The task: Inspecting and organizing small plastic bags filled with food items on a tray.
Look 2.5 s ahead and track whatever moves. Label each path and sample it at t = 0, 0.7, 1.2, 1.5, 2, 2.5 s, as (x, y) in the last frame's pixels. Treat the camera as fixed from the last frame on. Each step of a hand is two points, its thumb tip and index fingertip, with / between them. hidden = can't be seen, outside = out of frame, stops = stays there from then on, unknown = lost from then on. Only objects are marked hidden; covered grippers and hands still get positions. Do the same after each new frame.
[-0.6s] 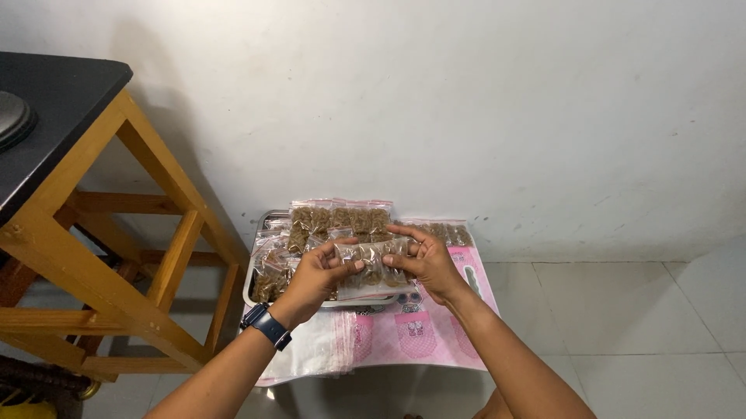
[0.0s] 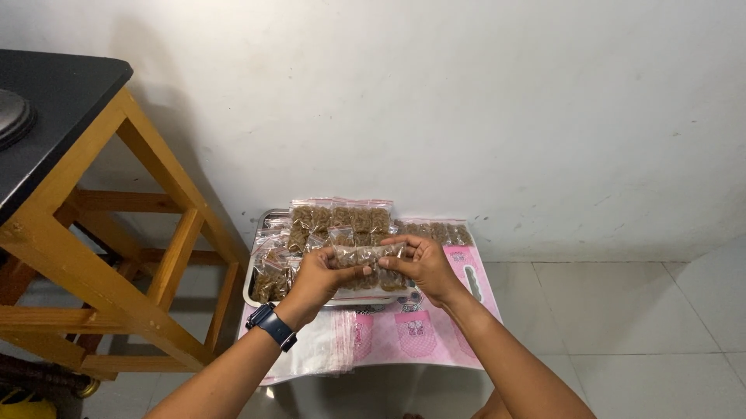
right hand: (379, 266)/(381, 243) (379, 270)/(379, 259) (377, 271)/(381, 264) (379, 271)/(378, 255) (384, 274)/(383, 246) (382, 277)/(383, 244)

